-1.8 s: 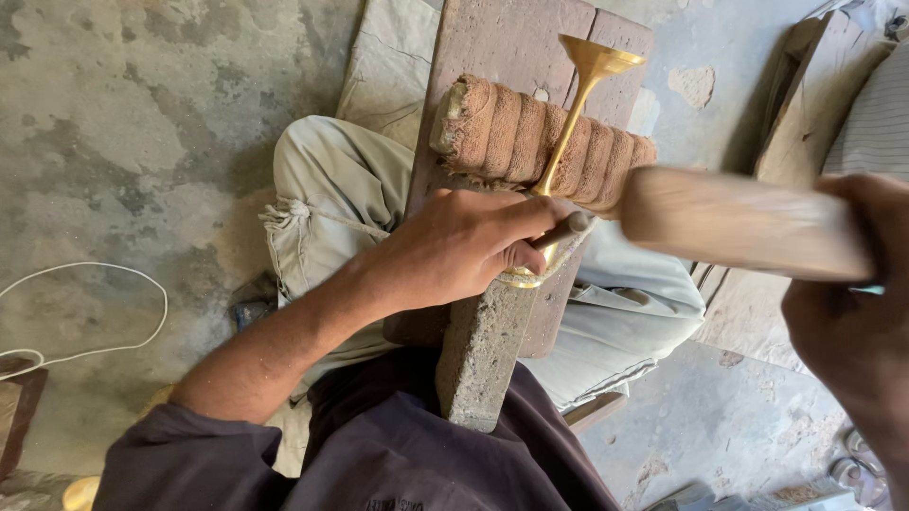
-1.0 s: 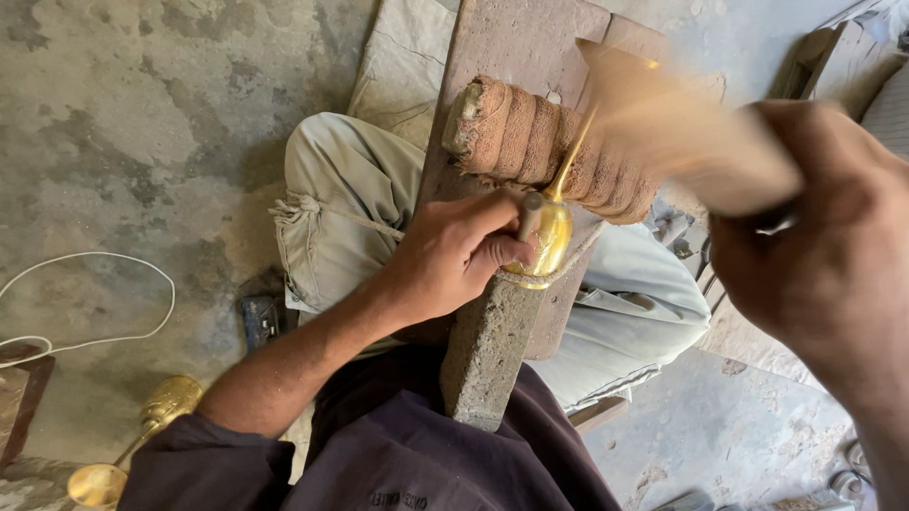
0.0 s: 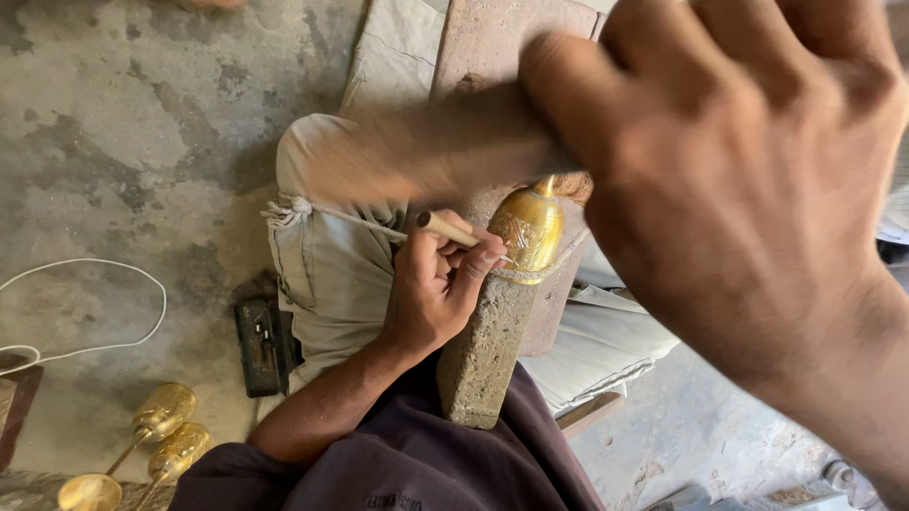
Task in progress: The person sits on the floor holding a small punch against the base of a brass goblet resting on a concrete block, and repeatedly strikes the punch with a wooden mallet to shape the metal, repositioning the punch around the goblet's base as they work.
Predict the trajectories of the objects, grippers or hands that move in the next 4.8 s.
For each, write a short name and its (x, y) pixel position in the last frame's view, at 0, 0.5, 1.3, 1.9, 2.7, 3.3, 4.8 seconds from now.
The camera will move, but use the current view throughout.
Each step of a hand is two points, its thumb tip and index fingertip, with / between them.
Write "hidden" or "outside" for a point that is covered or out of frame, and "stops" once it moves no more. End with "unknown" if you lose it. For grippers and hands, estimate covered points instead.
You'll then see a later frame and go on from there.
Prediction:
wooden mallet stick: (454, 145) (495, 177) (688, 310) (632, 300) (729, 272) (718, 252) (714, 255)
small metal punch: (454, 233) (486, 239) (555, 283) (466, 235) (621, 249) (583, 251) (594, 255)
left hand: (494, 253)/(475, 236) (477, 230)/(471, 210) (525, 260)/(576, 270) (486, 248)/(486, 238) (610, 274)/(615, 240) (585, 277)/(592, 239) (588, 283)/(606, 244)
right hand: (588, 123)/(572, 59) (648, 170)/(652, 112) (716, 268)/(772, 257) (698, 323)/(722, 290) (723, 340)/(770, 297) (761, 313)/(789, 250) (744, 290)/(772, 236)

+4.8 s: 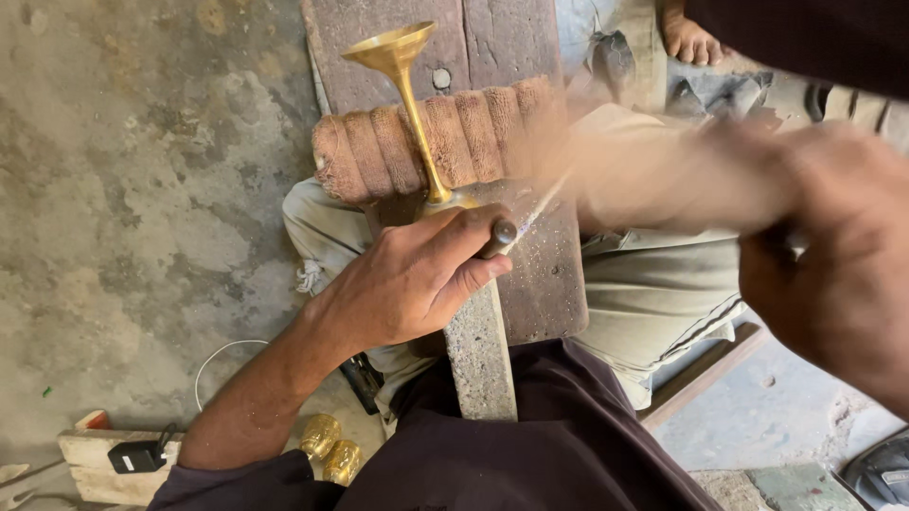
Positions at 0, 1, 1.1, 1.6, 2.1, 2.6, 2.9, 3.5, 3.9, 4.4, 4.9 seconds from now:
wooden mallet stick: (668, 173) (814, 110) (632, 212) (678, 188) (697, 180) (664, 201) (745, 186) (602, 205) (637, 174) (642, 165) (834, 38)
small metal punch: (498, 238) (501, 246) (491, 253) (502, 247) (502, 249) (459, 229) (473, 239) (472, 242) (471, 245) (481, 238) (487, 232)
left hand: (504, 272)/(508, 221) (501, 279)/(511, 229) (500, 281)/(511, 232) (499, 283)/(513, 237) (496, 285)/(516, 229) (483, 252)/(482, 223) (494, 269)/(479, 226) (487, 272)/(470, 232) (491, 274)/(477, 221) (499, 272)/(484, 228) (495, 266)/(486, 208)
right hand: (736, 201)/(734, 118) (773, 226)/(713, 153) (756, 224)/(711, 150) (731, 216)/(742, 126) (718, 212)/(729, 137) (780, 236)/(772, 152) (767, 212)/(803, 142) (726, 191)/(741, 109) (741, 183)/(739, 113) (728, 168)/(717, 109) (755, 157)/(735, 112)

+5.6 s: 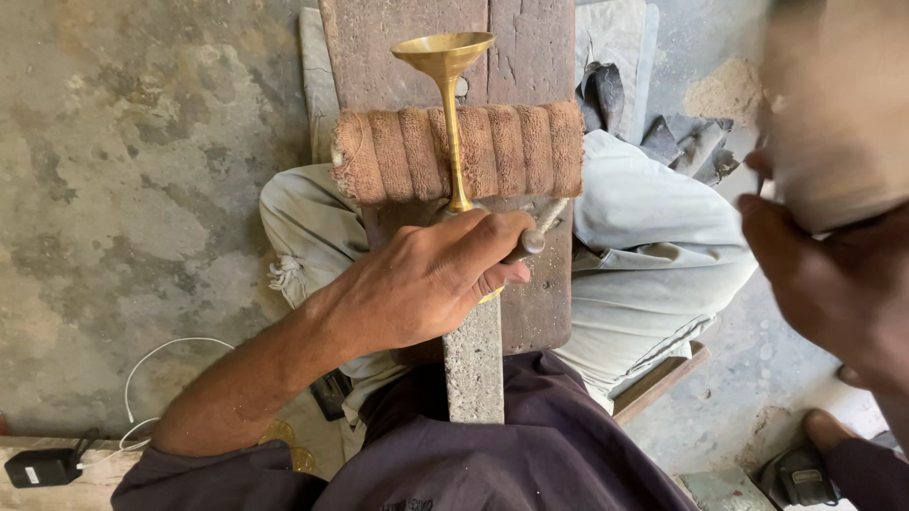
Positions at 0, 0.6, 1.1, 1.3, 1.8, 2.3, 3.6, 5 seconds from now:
wooden mallet stick: (838, 121) (684, 218) (826, 171) (819, 168) (713, 212) (828, 167) (723, 209) (708, 247)
small metal punch: (524, 246) (534, 244) (550, 241) (555, 241) (565, 241) (567, 234) (568, 239) (551, 231)
left hand: (522, 281)/(522, 229) (524, 281)/(544, 214) (534, 282)/(545, 227) (532, 282)/(547, 225) (528, 279)/(549, 230) (532, 263)/(579, 204) (520, 240)/(546, 229) (520, 256)/(559, 207)
right hand: (734, 200)/(747, 155) (743, 231)/(756, 160) (740, 227)/(761, 182) (722, 213)/(742, 161) (727, 213)/(763, 144) (741, 210)/(788, 144) (757, 219)/(782, 169) (775, 279)/(778, 233)

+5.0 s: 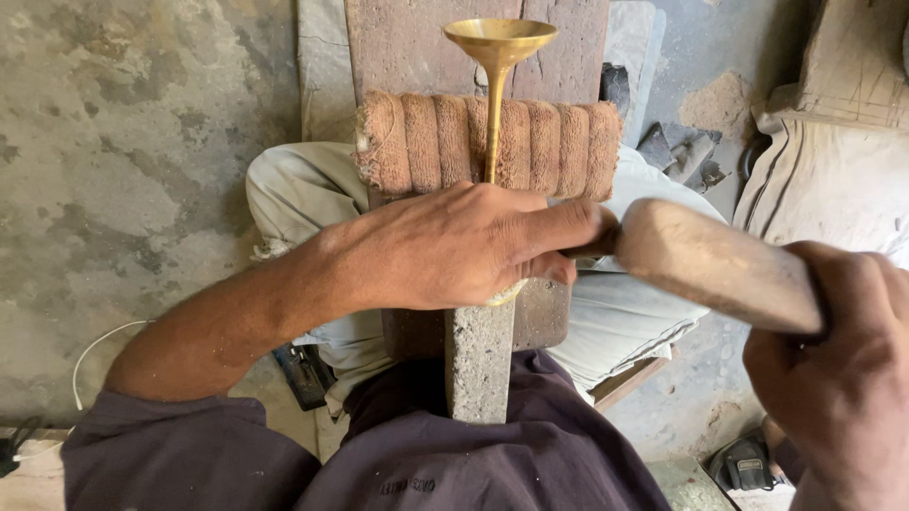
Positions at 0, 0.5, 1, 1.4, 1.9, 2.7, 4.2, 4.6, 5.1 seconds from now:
wooden mallet stick: (727, 267) (706, 330) (711, 365) (833, 317) outside (842, 135) (616, 252) (687, 184) (623, 169)
small metal punch: (594, 246) (345, 300) (394, 312) (462, 271) (472, 269) (470, 259) (482, 276) (453, 248) (462, 247)
left hand: (552, 266)/(614, 225) (345, 295)/(339, 269) (445, 339)/(406, 303) (501, 307)/(473, 270) (503, 306)/(478, 266) (499, 299)/(475, 266) (498, 300)/(483, 266) (485, 282)/(460, 254) (497, 281)/(470, 251)
right hand: (789, 303)/(798, 260) (655, 313)/(692, 300) (660, 342)/(683, 331) (741, 340)/(791, 299) (769, 276)/(801, 218) (785, 233)/(813, 132) (788, 306)/(751, 217) (822, 246)/(828, 153) (804, 181)/(778, 93)

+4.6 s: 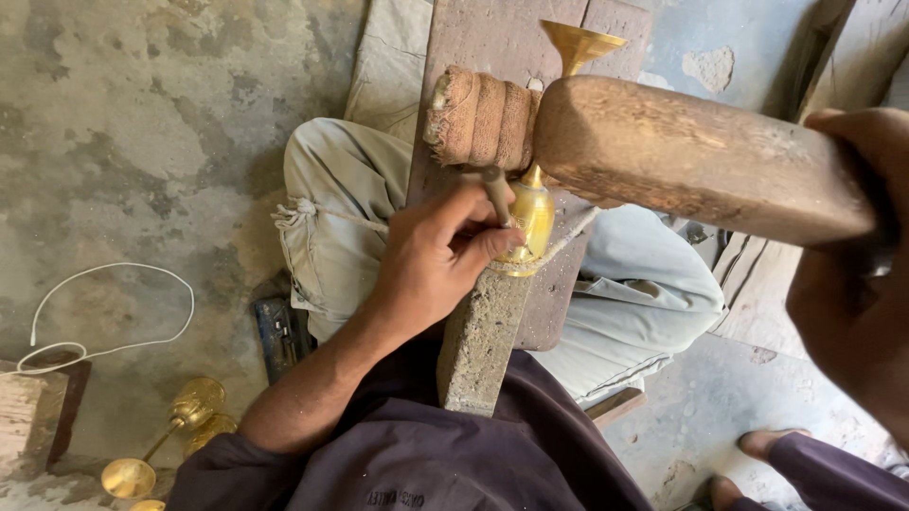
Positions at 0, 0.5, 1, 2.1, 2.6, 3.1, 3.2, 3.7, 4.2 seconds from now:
wooden mallet stick: (710, 159) (656, 150) (668, 155) (679, 161) (679, 145) (668, 147) (888, 82) (876, 74) (663, 204)
small metal punch: (498, 197) (503, 201) (518, 200) (520, 202) (520, 202) (521, 200) (519, 201) (520, 203) (513, 217)
left hand: (520, 232)/(503, 204) (528, 238)/(510, 205) (525, 239)/(511, 205) (523, 242)/(514, 200) (523, 242)/(508, 210) (521, 241)/(518, 201) (517, 240)/(522, 197) (515, 242)/(513, 201) (514, 247)/(517, 208)
right hand: (811, 219)/(825, 131) (800, 170)/(788, 94) (816, 182)/(789, 104) (797, 213)/(796, 124) (769, 186)/(786, 99) (779, 171)/(758, 102) (778, 185)/(791, 85) (802, 203)/(813, 108) (795, 268)/(789, 170)

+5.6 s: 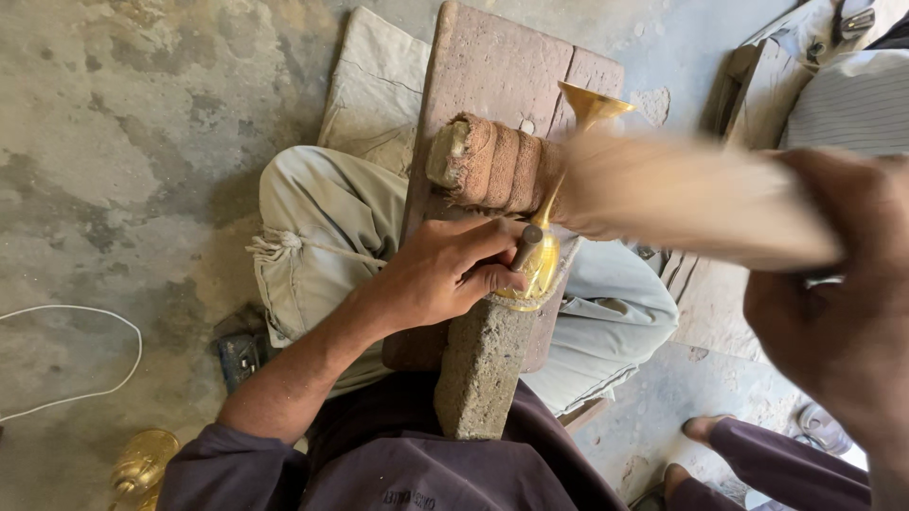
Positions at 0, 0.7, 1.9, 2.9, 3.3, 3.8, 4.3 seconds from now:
wooden mallet stick: (703, 202) (647, 232) (818, 157) (746, 262) (781, 259) (721, 241) (729, 243)
small metal punch: (525, 248) (524, 252) (523, 258) (494, 229) (589, 248) (598, 249) (599, 252)
left hand: (526, 285)/(516, 252) (521, 287)/(531, 247) (515, 287)/(531, 251) (515, 270)/(507, 233) (579, 281)/(590, 238) (574, 279)/(589, 244) (573, 281)/(587, 249)
right hand: (758, 254)/(770, 184) (744, 279)/(740, 227) (718, 243)/(732, 189) (785, 298)/(805, 248) (798, 307)/(828, 274) (772, 280)/(800, 239) (777, 272)/(793, 241)

